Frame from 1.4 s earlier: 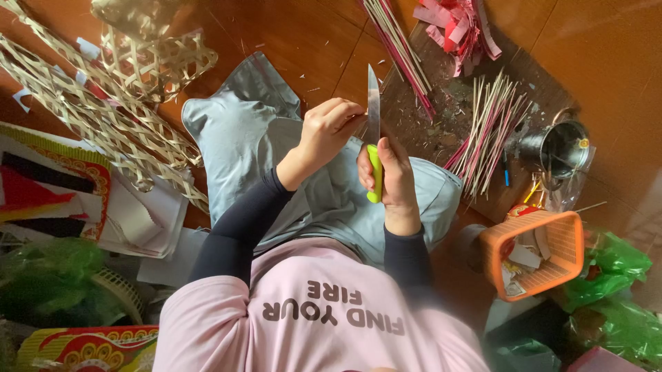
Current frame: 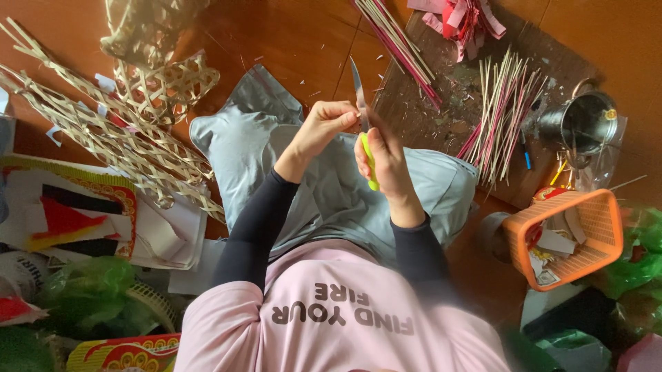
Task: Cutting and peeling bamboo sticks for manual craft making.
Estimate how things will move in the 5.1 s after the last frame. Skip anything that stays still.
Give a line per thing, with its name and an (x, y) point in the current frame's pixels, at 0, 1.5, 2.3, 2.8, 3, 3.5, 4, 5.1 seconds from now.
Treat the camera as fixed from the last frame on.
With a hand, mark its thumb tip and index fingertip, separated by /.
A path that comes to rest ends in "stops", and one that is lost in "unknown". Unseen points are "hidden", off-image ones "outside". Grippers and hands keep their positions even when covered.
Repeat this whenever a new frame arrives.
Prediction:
knife with lime-green handle: (364, 124) (342, 144) (373, 132) (472, 133) (502, 134) (450, 130) (393, 125) (411, 149)
thin pale bamboo stick: (357, 115) (346, 108) (289, 82) (510, 128) hidden hidden hidden hidden
pink-dyed bamboo stick: hidden hidden hidden hidden hidden hidden (343, 40) (325, 90)
left hand: (353, 114)/(361, 120) (345, 115)/(345, 108) (312, 90)/(315, 85) (257, 104)/(256, 97) (260, 114)/(261, 111) (274, 122)/(275, 116) (280, 115)/(278, 113) (277, 47)/(287, 42)
right hand: (373, 131)/(362, 106) (340, 120)/(339, 133) (364, 124)/(366, 109) (501, 156)/(503, 157) (500, 141)/(502, 140) (404, 85)/(408, 82) (380, 125)/(378, 126) (391, 153)/(391, 150)

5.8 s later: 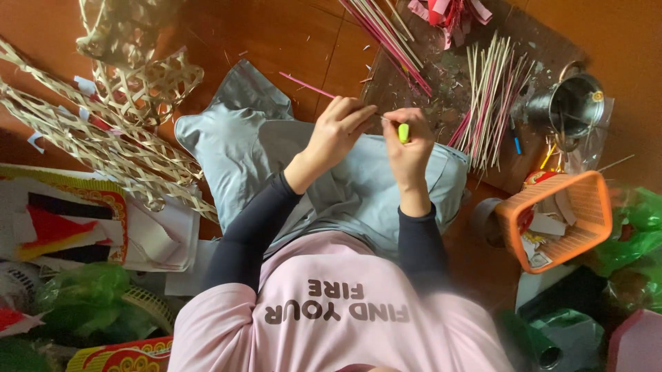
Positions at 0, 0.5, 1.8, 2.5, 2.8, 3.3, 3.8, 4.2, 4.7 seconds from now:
knife with lime-green handle: (402, 130) (377, 140) (362, 142) (367, 131) (379, 135) (375, 134) (382, 135) stops
pink-dyed bamboo stick: (333, 97) (350, 114) (346, 112) (341, 108) (319, 115) (328, 118) (340, 127) (344, 127) (352, 129)
left hand: (371, 124)/(373, 107) (356, 121)/(356, 110) (348, 125)/(352, 112) (358, 122)/(358, 113) (361, 119)/(367, 118) (366, 123)/(366, 126) (359, 123)/(362, 128) (359, 124)/(366, 126) (361, 130)/(365, 134)
right hand: (385, 120)/(389, 118) (388, 141)/(372, 170) (368, 143)/(357, 120) (375, 128)/(367, 106) (390, 136)/(371, 103) (383, 137)/(372, 111) (395, 137)/(369, 108) (390, 139)/(366, 122) (395, 140)/(368, 115)

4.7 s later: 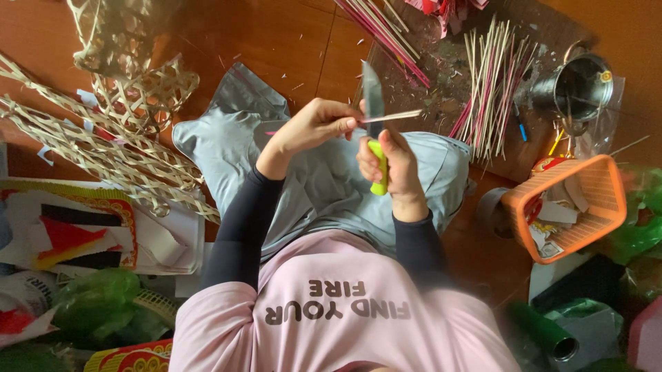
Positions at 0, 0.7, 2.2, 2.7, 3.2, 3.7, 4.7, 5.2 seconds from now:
knife with lime-green handle: (375, 130) (368, 137) (373, 129) (372, 132) (348, 169) (351, 136) (410, 153) (507, 126)
pink-dyed bamboo stick: (346, 123) (361, 130) (445, 101) (457, 103) (357, 87) (303, 71) (365, 90) (522, 92)
left hand: (355, 123)/(360, 127) (360, 133)/(352, 134) (347, 131)/(343, 137) (350, 132)/(348, 137) (346, 120)/(350, 108) (318, 100)/(316, 105) (344, 80)/(333, 94) (170, 93)/(161, 74)
right hand: (389, 130)/(362, 107) (384, 135)/(357, 135) (390, 127)/(359, 107) (388, 131)/(357, 109) (338, 130)/(328, 142) (344, 138)/(331, 136) (420, 154)/(417, 154) (505, 133)/(509, 136)

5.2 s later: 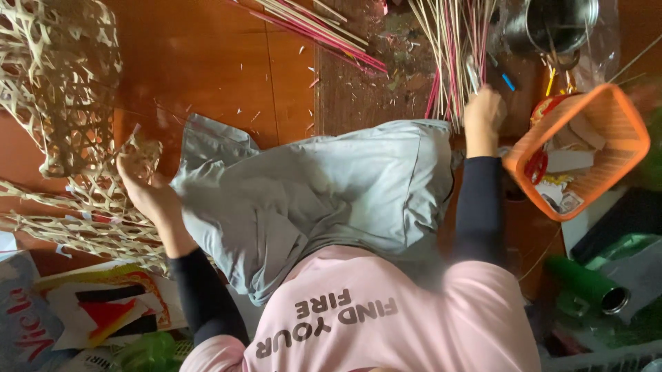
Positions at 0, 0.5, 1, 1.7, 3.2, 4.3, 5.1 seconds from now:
knife with lime-green handle: (476, 85) (416, 88) (350, 92) (316, 140) (295, 149) (284, 146) (292, 134)
plain tan bamboo stick: (326, 8) outside (272, 16) (241, 133) (269, 136) (273, 132) (270, 127)
left hand: (134, 174)/(123, 160) (190, 170)/(190, 172) (205, 154)/(202, 148) (256, 125)/(254, 120) (280, 143)/(273, 126) (282, 144)/(273, 125) (271, 141)/(260, 125)
right hand: (476, 92)/(481, 94) (348, 19)/(352, 18) (333, 97)/(334, 103) (326, 135)/(310, 170) (301, 147)/(284, 132) (286, 145)/(276, 139) (297, 133)/(283, 110)

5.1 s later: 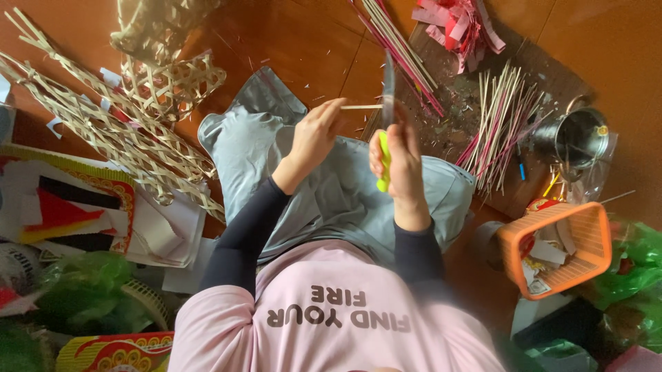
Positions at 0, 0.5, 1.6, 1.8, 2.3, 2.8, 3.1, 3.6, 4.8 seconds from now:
knife with lime-green handle: (387, 124) (380, 124) (391, 130) (396, 143) (372, 117) (374, 141) (386, 134) (371, 136) (370, 135)
plain tan bamboo stick: (354, 107) (357, 113) (376, 91) (376, 91) (372, 64) (355, 105) (356, 102) (361, 108) (356, 111)
left hand: (344, 120)/(345, 101) (339, 109)/(343, 93) (339, 100)/(342, 88) (335, 99)/(335, 91) (329, 114)/(330, 111) (346, 80)/(351, 68) (356, 105)/(359, 95) (358, 115)/(362, 104) (359, 121)/(364, 106)
right hand: (395, 126)/(389, 99) (389, 128)/(389, 95) (400, 131)/(398, 103) (386, 122)/(382, 115) (369, 112)/(368, 110) (362, 146)/(361, 147) (396, 132)/(379, 116) (380, 134)/(363, 116) (377, 131)/(371, 111)

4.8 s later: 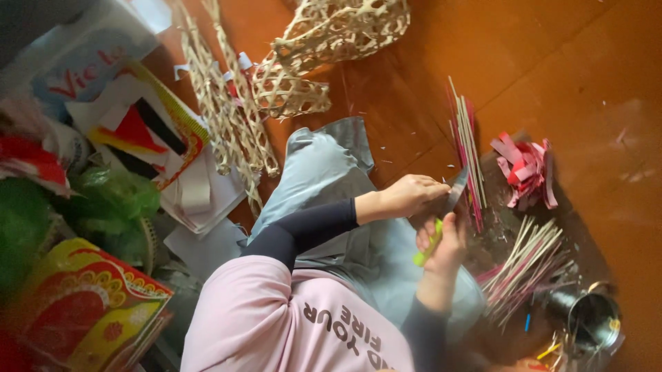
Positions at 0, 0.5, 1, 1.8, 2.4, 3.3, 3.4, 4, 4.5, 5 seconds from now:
knife with lime-green handle: (443, 215) (445, 215) (471, 255) (427, 290) (432, 281) (441, 272) (440, 266) (453, 269) (455, 267) (455, 261)
plain tan bamboo stick: (445, 190) (444, 195) (414, 181) (400, 219) (413, 228) (427, 234) (428, 232) (430, 233) (437, 238) (446, 241)
left hand: (437, 199)/(447, 191) (438, 208)/(447, 193) (459, 230)/(464, 228) (416, 274)/(417, 272) (430, 272)/(433, 269) (441, 264)/(435, 261) (441, 259)/(436, 256) (436, 258)/(438, 253) (435, 253)/(437, 251) (433, 250)/(434, 246)
right hand: (452, 215)/(453, 198) (457, 215)/(457, 198) (493, 267)/(475, 240) (441, 299)/(421, 272) (449, 290)/(427, 262) (458, 284)/(432, 255) (459, 276)/(423, 260) (467, 279)/(444, 245) (469, 278)/(448, 241) (468, 272)/(446, 237)

